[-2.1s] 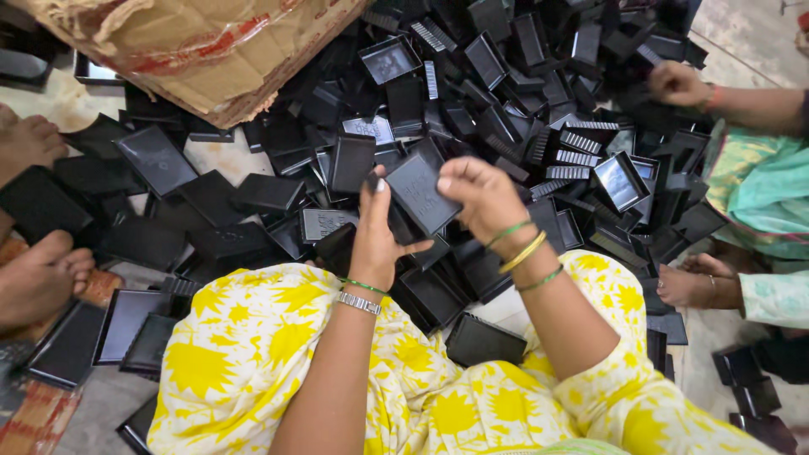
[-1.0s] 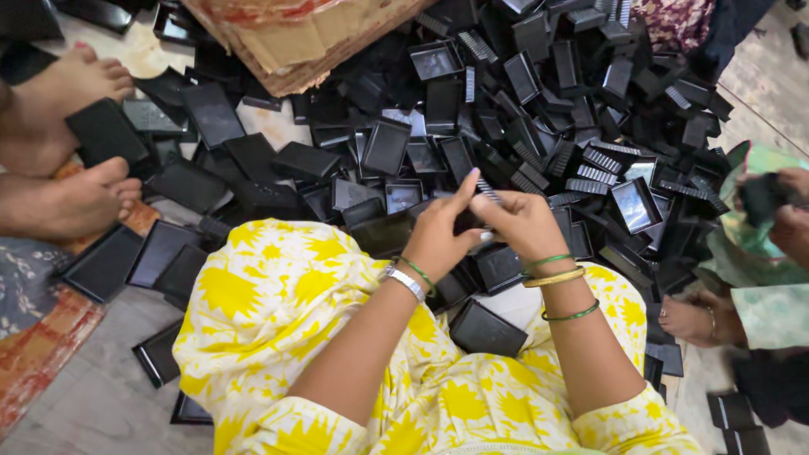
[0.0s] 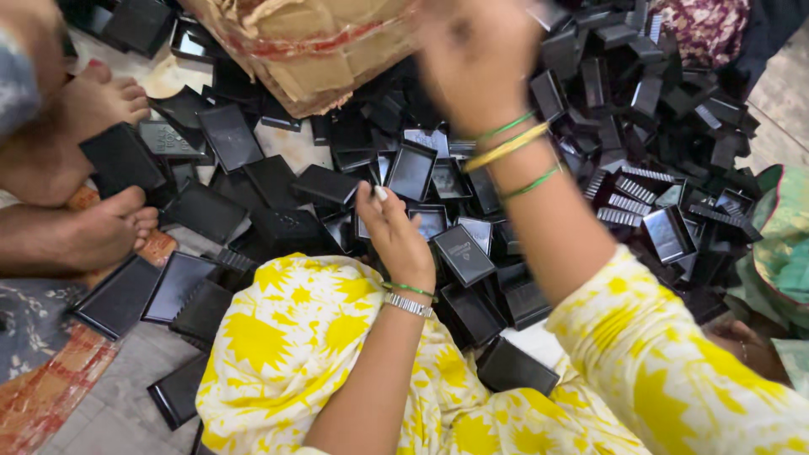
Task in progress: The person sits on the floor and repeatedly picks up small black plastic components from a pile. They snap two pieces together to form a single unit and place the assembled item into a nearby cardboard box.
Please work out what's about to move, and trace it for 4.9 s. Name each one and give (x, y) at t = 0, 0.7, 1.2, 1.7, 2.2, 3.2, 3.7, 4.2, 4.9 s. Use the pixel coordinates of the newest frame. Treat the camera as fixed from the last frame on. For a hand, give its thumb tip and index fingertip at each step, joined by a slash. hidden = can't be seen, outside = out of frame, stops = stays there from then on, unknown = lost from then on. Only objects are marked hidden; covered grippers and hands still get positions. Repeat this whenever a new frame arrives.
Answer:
black plastic tray: hidden (383, 175) (382, 213) (427, 231) (433, 233) (457, 240) (467, 241) hidden hidden
black ribbed plastic lid: hidden hidden (452, 179) (460, 237) (447, 229) (478, 228) (478, 235) hidden hidden
left hand: (383, 196)/(371, 186) (388, 195)/(370, 190) (354, 193)/(337, 184) (429, 210)/(437, 208) (437, 224)/(432, 198) (437, 213)/(440, 190) (453, 219)/(446, 197) (402, 202)/(396, 194) (409, 246)/(401, 233)
right hand: (402, 60)/(388, 46) (394, 198)/(403, 195) (424, 211)/(442, 197) (496, 212)/(483, 205) (460, 240)/(450, 216) (481, 248)/(470, 214) (486, 220)/(485, 192) unknown

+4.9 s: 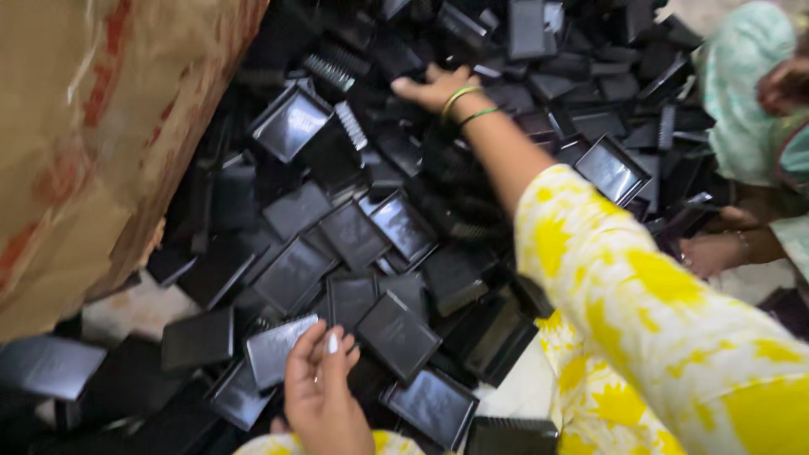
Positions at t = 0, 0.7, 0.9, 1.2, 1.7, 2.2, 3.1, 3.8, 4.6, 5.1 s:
black plastic case half: hidden (430, 199) (437, 237) (437, 237) (437, 237) hidden hidden hidden hidden hidden
glossy black plastic case half: hidden hidden hidden hidden hidden hidden (415, 300) (490, 333) hidden hidden
black plastic tray: hidden hidden hidden hidden hidden hidden hidden hidden (327, 389) (369, 390)
left hand: (334, 342)/(322, 324) (322, 349)/(309, 333) (322, 356)/(308, 343) (331, 363)/(317, 351) (308, 348)/(291, 333) (302, 343)/(282, 326) (267, 311)/(247, 300) (301, 341)/(298, 325) (269, 405)/(299, 347) (354, 406)/(324, 351)
right hand: (396, 90)/(430, 70) (396, 180)/(381, 167) (389, 66)/(407, 53) (368, 81)/(395, 55) (337, 277)/(306, 259) (331, 145)/(331, 134) (425, 287)/(403, 252) (492, 295)/(491, 282) (405, 298)/(418, 264) (436, 314)/(434, 279)

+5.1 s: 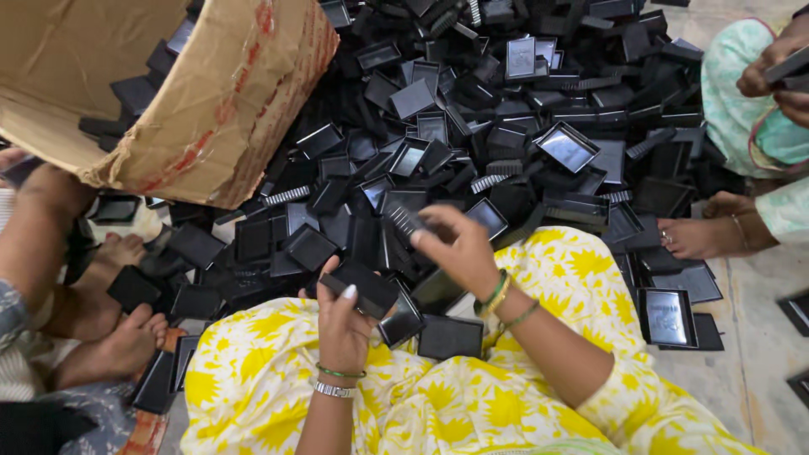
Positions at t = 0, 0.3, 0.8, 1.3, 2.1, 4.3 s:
black plastic tray: (360, 287) (384, 282) (374, 299) hidden hidden hidden
black ribbed plastic lid: (404, 220) (404, 278) (381, 285) hidden hidden hidden
left hand: (345, 287)/(336, 256) (387, 292)/(360, 254) (337, 286)/(342, 266) (213, 162)/(214, 153) (372, 265)/(382, 246) (259, 231)/(273, 220)
right hand: (414, 243)/(418, 222) (401, 290)/(387, 265) (394, 324)/(389, 282) (457, 247)/(450, 238) (385, 315)/(385, 299) (304, 183)/(312, 177)

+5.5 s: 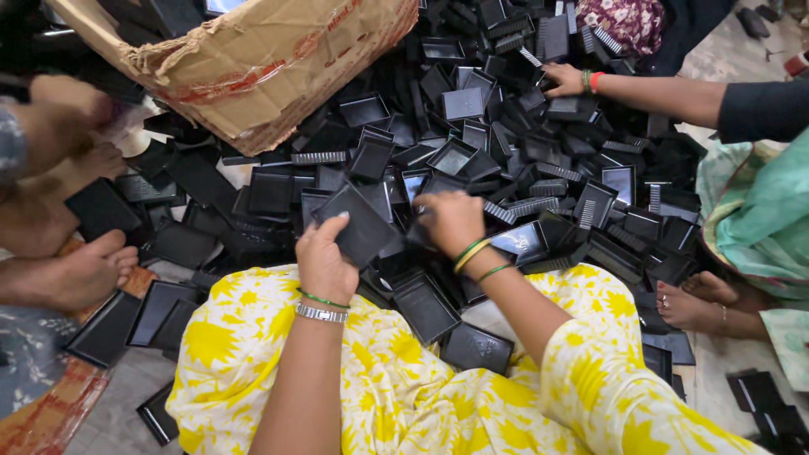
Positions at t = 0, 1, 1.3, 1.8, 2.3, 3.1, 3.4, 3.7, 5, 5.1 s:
black plastic tray: (358, 225) (398, 225) (412, 235) (378, 168) hidden hidden hidden hidden hidden hidden
black ribbed plastic lid: (425, 227) (437, 225) (427, 236) (385, 161) hidden hidden hidden hidden hidden hidden
black plastic tray: hidden hidden hidden hidden hidden (358, 238) (340, 255) (414, 258) hidden hidden
black ribbed plastic lid: hidden hidden hidden hidden hidden (459, 253) (442, 242) (445, 232) hidden hidden
left hand: (339, 213)/(337, 201) (378, 214)/(375, 189) (421, 233)/(407, 202) (329, 196)/(344, 171) (295, 196)/(314, 185) (378, 242)/(354, 225) (408, 256)/(373, 216) (410, 243)/(395, 215) (293, 202)/(292, 196) (299, 201)/(296, 195)
right hand: (426, 222)/(420, 207) (442, 242)/(438, 213) (437, 250)/(428, 219) (438, 189)/(462, 116) (404, 212)/(426, 199) (468, 276)/(478, 252) (459, 258)/(452, 230) (453, 252)/(440, 234) unknown

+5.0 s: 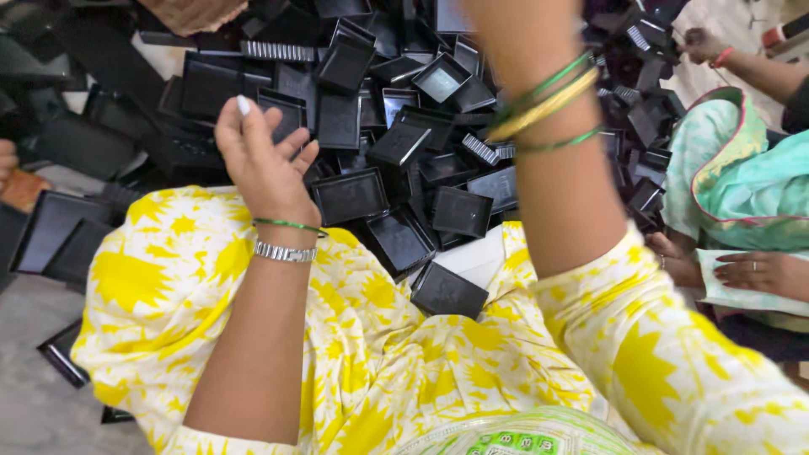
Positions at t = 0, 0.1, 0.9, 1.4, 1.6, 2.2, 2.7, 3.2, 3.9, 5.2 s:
bunch of black plastic case halves: hidden hidden (449, 215) (400, 213) (419, 178) (489, 120) (506, 121) hidden hidden hidden
left hand: (243, 107)/(241, 99) (251, 106)/(246, 99) (356, 180)/(356, 190) (336, 181)/(320, 127) (322, 155)/(302, 123) (350, 182)/(344, 178) (422, 232)/(415, 211) (379, 117)/(346, 71) (359, 109)/(318, 65) (299, 110)/(248, 72)

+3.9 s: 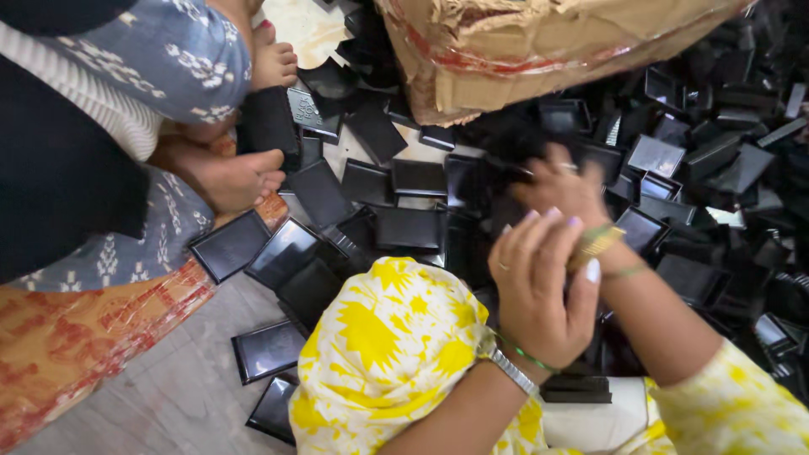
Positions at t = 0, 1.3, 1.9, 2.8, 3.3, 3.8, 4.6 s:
black plastic tray: hidden hidden (537, 284) (554, 299) (637, 296) hidden hidden
black ribbed plastic lid: hidden hidden (600, 334) (569, 300) (646, 283) hidden hidden
left hand: (587, 265)/(569, 219) (521, 238)/(495, 196) (530, 288)/(531, 282) (569, 345)/(565, 257) (568, 279)/(564, 260) (481, 216)/(480, 208) (501, 230)/(491, 217)
right hand: (526, 223)/(516, 195) (503, 241)/(492, 188) (595, 334)/(586, 288) (587, 317)/(567, 287) (667, 295)/(699, 251) unknown

